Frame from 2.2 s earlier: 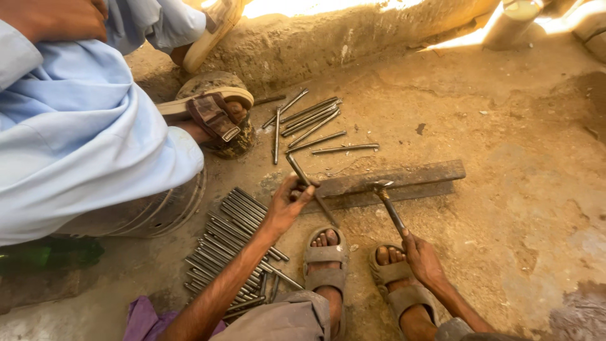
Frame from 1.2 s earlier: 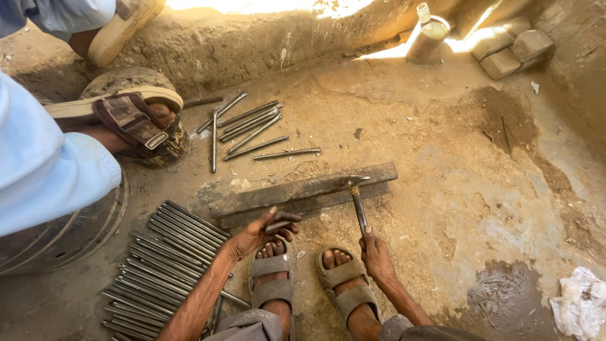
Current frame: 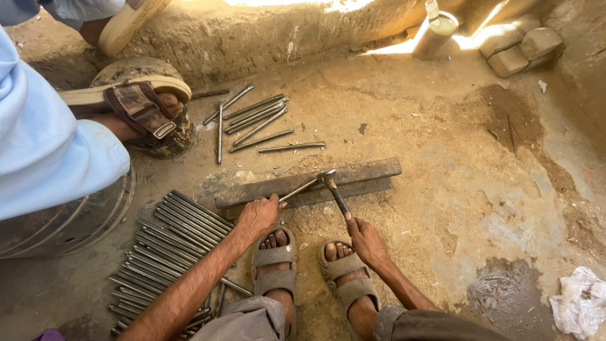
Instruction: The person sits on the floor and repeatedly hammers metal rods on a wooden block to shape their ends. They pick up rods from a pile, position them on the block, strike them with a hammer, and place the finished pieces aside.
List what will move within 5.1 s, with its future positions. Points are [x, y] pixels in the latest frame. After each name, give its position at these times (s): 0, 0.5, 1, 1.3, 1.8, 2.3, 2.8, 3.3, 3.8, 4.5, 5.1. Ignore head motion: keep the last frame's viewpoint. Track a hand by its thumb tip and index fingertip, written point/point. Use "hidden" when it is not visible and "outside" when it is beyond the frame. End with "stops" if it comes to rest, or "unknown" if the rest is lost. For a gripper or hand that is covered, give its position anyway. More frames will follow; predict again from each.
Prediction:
hammer: [340, 200] [484, 152] [388, 142] [351, 192] [344, 198] [342, 200] [371, 166] [386, 150] [377, 154] [343, 194] [349, 198]
right hand: [351, 218]/[350, 234] [424, 203]/[398, 209] [390, 187]/[379, 204] [361, 214]/[358, 229] [356, 219]/[354, 236] [352, 216]/[354, 237] [370, 207]/[363, 216] [380, 197]/[369, 209] [375, 198]/[367, 213] [350, 210]/[358, 228] [359, 216]/[357, 235]

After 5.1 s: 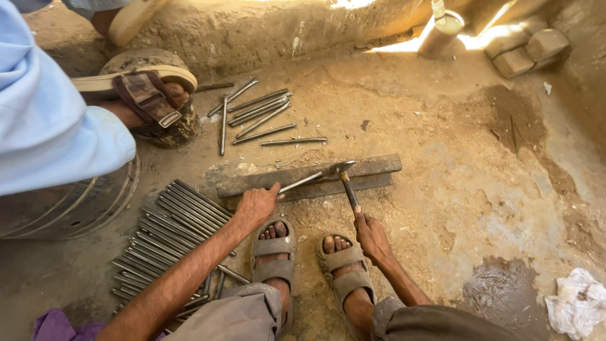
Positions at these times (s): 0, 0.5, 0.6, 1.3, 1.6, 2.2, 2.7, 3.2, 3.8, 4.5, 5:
hammer: [349, 192] [364, 158] [404, 131] [348, 184] [356, 166] [338, 188] [329, 193] [366, 150] [340, 177] [325, 184] [332, 185]
steel rod: [294, 186] [293, 186] [292, 187] [294, 186] [292, 187] [286, 197] [279, 186] [278, 188] [279, 189] [280, 191] [270, 198]
left hand: [275, 196]/[271, 193] [271, 196]/[270, 195] [270, 196]/[269, 196] [272, 191]/[270, 194] [273, 195]/[273, 192] [269, 207]/[269, 204] [260, 194]/[255, 197] [261, 197]/[258, 198] [260, 197]/[257, 197] [258, 204]/[259, 197] [262, 212]/[255, 208]
right hand: [359, 210]/[356, 230] [371, 195]/[364, 209] [389, 183]/[375, 200] [362, 200]/[363, 220] [366, 191]/[364, 211] [348, 205]/[350, 226] [342, 210]/[342, 229] [367, 195]/[358, 211] [351, 197]/[350, 217] [336, 200]/[346, 223] [347, 205]/[346, 220]

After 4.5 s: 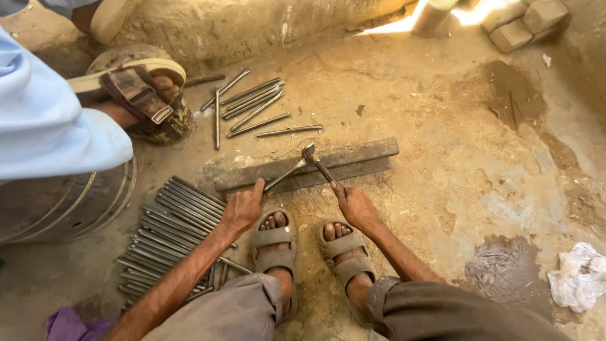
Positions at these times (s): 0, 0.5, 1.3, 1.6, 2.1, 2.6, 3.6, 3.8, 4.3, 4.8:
hammer: [323, 170] [330, 171] [329, 175] [370, 135] [343, 146] [328, 154] [339, 166] [343, 166] [359, 165] [329, 171]
steel rod: [278, 180] [269, 188] [284, 183] [284, 181] [284, 181] [284, 181] [279, 204] [289, 180] stops
left hand: [258, 194]/[258, 187] [263, 201]/[255, 199] [268, 195]/[264, 194] [270, 192]/[266, 191] [269, 193]/[266, 191] [270, 191]/[267, 190] [274, 213]/[274, 215] [281, 193]/[275, 190] stops
right hand: [335, 185]/[345, 208] [345, 189]/[346, 205] [345, 192]/[345, 209] [373, 179]/[362, 193] [362, 174]/[360, 195] [345, 174]/[345, 194] [351, 182]/[349, 204] [355, 186]/[349, 204] [367, 187]/[359, 206] [346, 193]/[346, 212]

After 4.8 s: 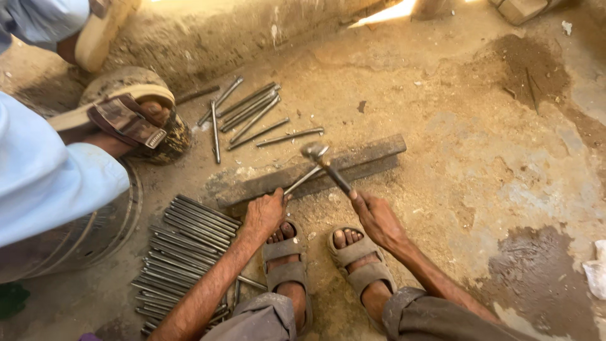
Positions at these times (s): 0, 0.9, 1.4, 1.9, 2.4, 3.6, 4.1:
hammer: [334, 175] [362, 181] [360, 169] [359, 167] [350, 183] [372, 179] [370, 179]
steel rod: [295, 186] [296, 186] [299, 185] [300, 187] [300, 185] [238, 110] [238, 110]
left hand: [288, 198]/[278, 200] [288, 198]/[277, 201] [284, 205]/[279, 198] [283, 206]/[279, 202] [283, 202]/[279, 198] [195, 240]/[203, 219] [194, 245]/[211, 233]
right hand: [355, 197]/[357, 216] [376, 200]/[376, 219] [375, 194]/[375, 216] [373, 195]/[366, 209] [367, 201]/[367, 215] [382, 196]/[382, 218] [381, 196]/[380, 218]

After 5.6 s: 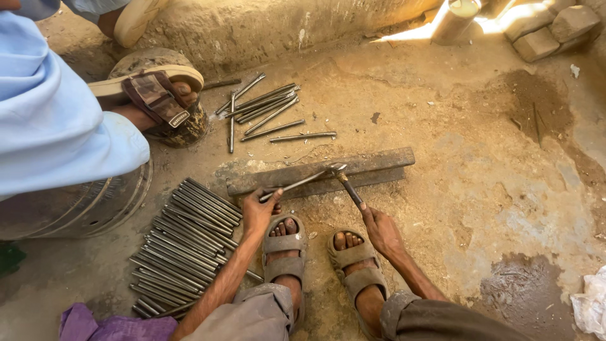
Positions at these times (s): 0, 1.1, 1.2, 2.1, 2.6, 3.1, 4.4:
hammer: [350, 191] [413, 162] [379, 193] [410, 159] [420, 159] [372, 178] [364, 173]
steel rod: [293, 186] [304, 190] [304, 190] [309, 189] [308, 190] [305, 186] [299, 185]
left hand: [278, 193]/[273, 193] [287, 206]/[280, 212] [287, 206]/[279, 212] [292, 206]/[284, 210] [292, 206]/[282, 212] [291, 200]/[287, 192] [276, 199]/[274, 198]
right hand: [365, 208]/[365, 228] [411, 198]/[393, 204] [384, 192]/[378, 180] [394, 192]/[383, 200] [405, 188]/[397, 198] [385, 195]/[389, 216] [376, 195]/[376, 216]

